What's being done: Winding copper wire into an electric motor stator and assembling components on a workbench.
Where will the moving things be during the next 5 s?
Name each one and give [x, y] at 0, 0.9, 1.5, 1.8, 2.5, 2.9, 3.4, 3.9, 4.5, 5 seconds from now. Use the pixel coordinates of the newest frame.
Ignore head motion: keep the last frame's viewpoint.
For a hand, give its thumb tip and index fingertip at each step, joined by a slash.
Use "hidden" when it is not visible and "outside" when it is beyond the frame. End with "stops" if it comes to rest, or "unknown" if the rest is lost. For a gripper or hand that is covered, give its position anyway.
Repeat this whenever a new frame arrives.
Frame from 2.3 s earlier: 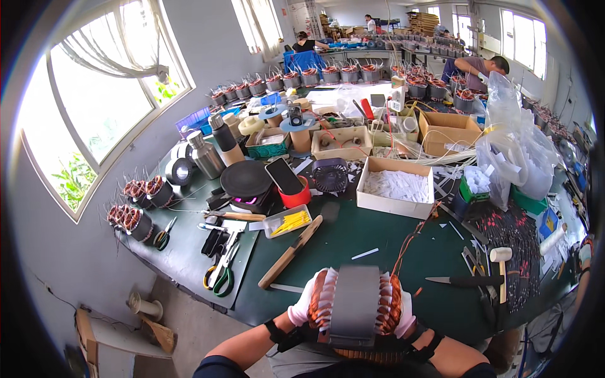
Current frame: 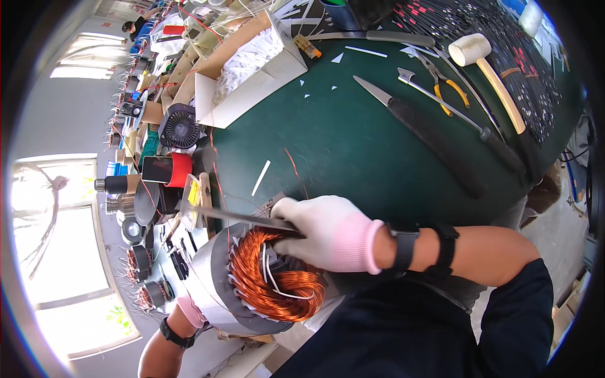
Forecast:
steel motor stator with copper windings: hidden hidden hidden hidden hidden [283, 245] [291, 237] [294, 230] [283, 235] [292, 242]
flat forked metal blade tool: [248, 219] [333, 243] [323, 244] [315, 245] [319, 62] [404, 115] stops
metal slot presser with black T-handle: [456, 112] [456, 112] [456, 112] [456, 112] [456, 112] [456, 112] [484, 126] hidden hidden hidden
right hand: [285, 242]/[294, 223] [364, 254]/[341, 244] [292, 275]/[315, 249] [377, 251]/[364, 240] [354, 69]/[331, 46] [448, 135]/[444, 113] [508, 154]/[506, 129] [467, 183]/[465, 168] [442, 178]/[417, 159] [418, 191]/[401, 178]

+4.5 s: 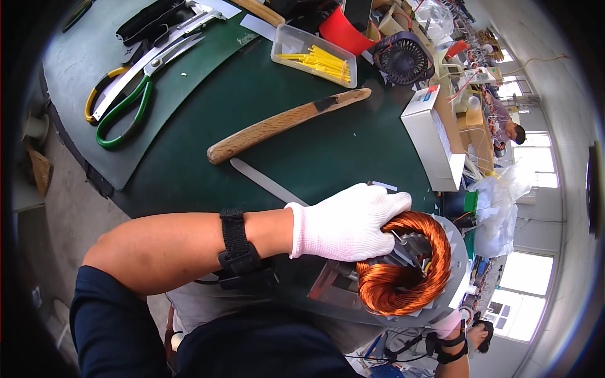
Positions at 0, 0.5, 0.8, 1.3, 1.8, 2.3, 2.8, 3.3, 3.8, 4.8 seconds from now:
steel motor stator with copper windings: [414, 266] [402, 271] [369, 259] [335, 232] [341, 245] [399, 267] stops
metal slot presser with black T-handle: hidden hidden hidden [442, 288] [424, 284] hidden hidden hidden hidden hidden
left hand: [389, 237]/[393, 218] [379, 239]/[389, 220] [371, 248]/[373, 218] [337, 282]/[332, 253] [369, 238]/[353, 215] [372, 236]/[385, 216] [373, 234]/[384, 217] [373, 233]/[386, 217] [377, 234]/[386, 217] [372, 233]/[386, 217]
right hand: [419, 296]/[419, 280] [424, 295]/[426, 286] [406, 283]/[420, 287] [415, 288]/[417, 288] [407, 289]/[423, 294] [427, 292]/[426, 282] [419, 297]/[420, 288] [412, 284]/[413, 272] [411, 282]/[411, 268] [412, 286]/[410, 268]

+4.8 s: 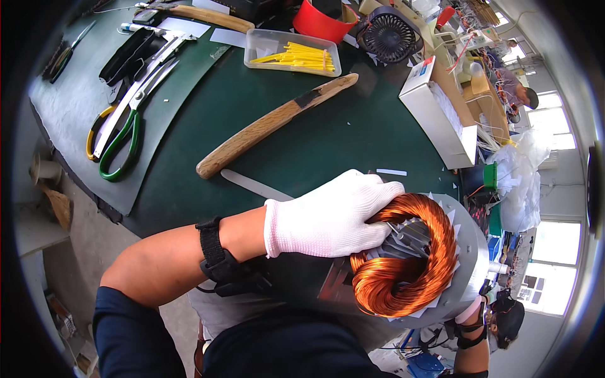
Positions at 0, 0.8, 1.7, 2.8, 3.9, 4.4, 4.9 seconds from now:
steel motor stator with copper windings: [419, 259] [423, 262] [425, 260] [424, 261] [418, 261] [382, 253] [327, 234]
left hand: [378, 225]/[393, 205] [381, 223]/[395, 205] [383, 224]/[394, 206] [380, 223]/[392, 207] [378, 226]/[387, 207] [299, 179]/[307, 184] [251, 173]/[265, 172]
right hand: [435, 274]/[431, 256] [435, 270]/[432, 253] [438, 267]/[435, 252] [444, 263]/[442, 252] [447, 275]/[447, 266] [432, 277]/[443, 277] [429, 272]/[443, 274]

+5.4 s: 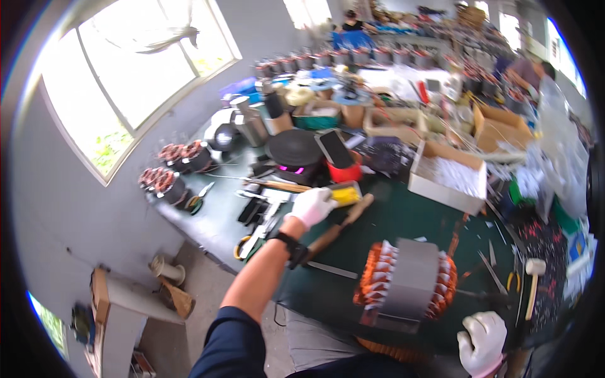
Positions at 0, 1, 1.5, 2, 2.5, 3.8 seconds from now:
thin yellow stick: hidden hidden [403, 351] [376, 269] hidden hidden
left hand: [331, 202]/[326, 199] [341, 211]/[338, 207] [362, 344]/[373, 334] [370, 279]/[364, 273] [375, 276]/[371, 271] [336, 268]/[335, 264]
right hand: [460, 336]/[465, 324] [457, 337]/[455, 334] [434, 355]/[432, 345] [480, 300]/[480, 288] [482, 303]/[480, 291] [493, 303]/[502, 303]

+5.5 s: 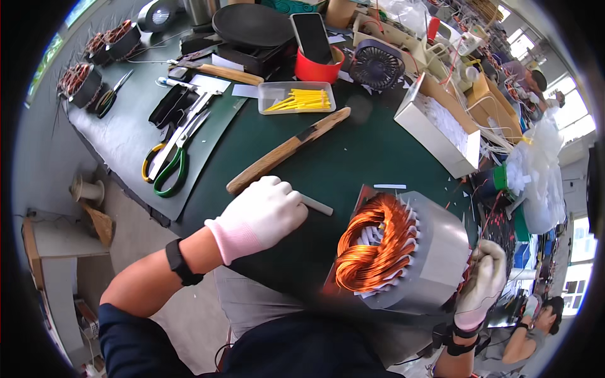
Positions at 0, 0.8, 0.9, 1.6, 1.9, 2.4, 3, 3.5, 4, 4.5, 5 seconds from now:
steel motor stator with copper windings: [404, 251] [408, 251] [410, 250] [386, 250] [368, 241] [410, 255] [410, 255] [410, 255] [410, 255] [410, 255] [415, 246]
flat gray strip tool: [312, 202] hidden hidden [284, 192] [284, 192] [284, 192] [284, 192] [284, 192] [284, 192] hidden hidden
white insulation paper strip: hidden hidden hidden hidden hidden hidden [532, 222] [414, 339] [376, 331] [402, 330] [411, 302]
left hand: [288, 220]/[289, 214] [350, 232]/[335, 219] [350, 233]/[339, 220] [366, 228]/[370, 203] [349, 224]/[360, 221] [273, 227]/[278, 212] [280, 236]/[285, 219] [383, 345]/[392, 335] [378, 340]/[384, 332] [362, 336]/[381, 322] [402, 270]/[403, 264]
right hand: [487, 257]/[481, 245] [500, 217]/[482, 210] [503, 218]/[484, 210] [444, 245]/[437, 256] [386, 238]/[385, 227] [511, 197]/[508, 195] [540, 224]/[537, 225] [435, 335]/[445, 333] [371, 333]/[387, 322] [404, 332]/[410, 329] [411, 306]/[413, 300]

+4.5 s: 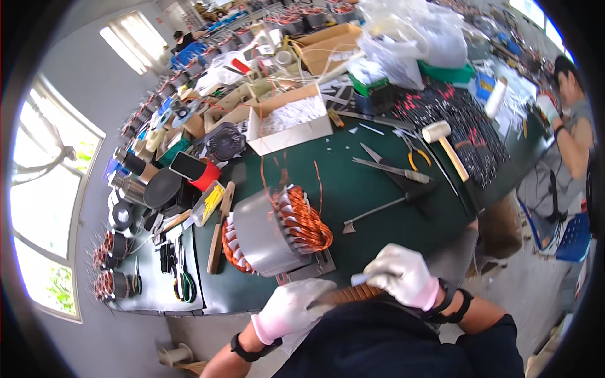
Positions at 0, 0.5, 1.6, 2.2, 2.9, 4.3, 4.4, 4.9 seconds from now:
steel motor stator with copper windings: [274, 230] [267, 227] [276, 248] [283, 253] [287, 258] [288, 260] stops
white insulation paper strip: [362, 279] [360, 252] hidden hidden hidden hidden hidden hidden
left hand: [331, 304]/[334, 285] [317, 239]/[316, 235] [338, 235]/[327, 226] [336, 225]/[325, 218] [340, 221]/[327, 215] stops
right hand: [370, 279]/[367, 273] [364, 254]/[363, 248] [319, 242]/[321, 246] [316, 239]/[317, 244] [307, 242]/[310, 243] [315, 239]/[307, 245] stops

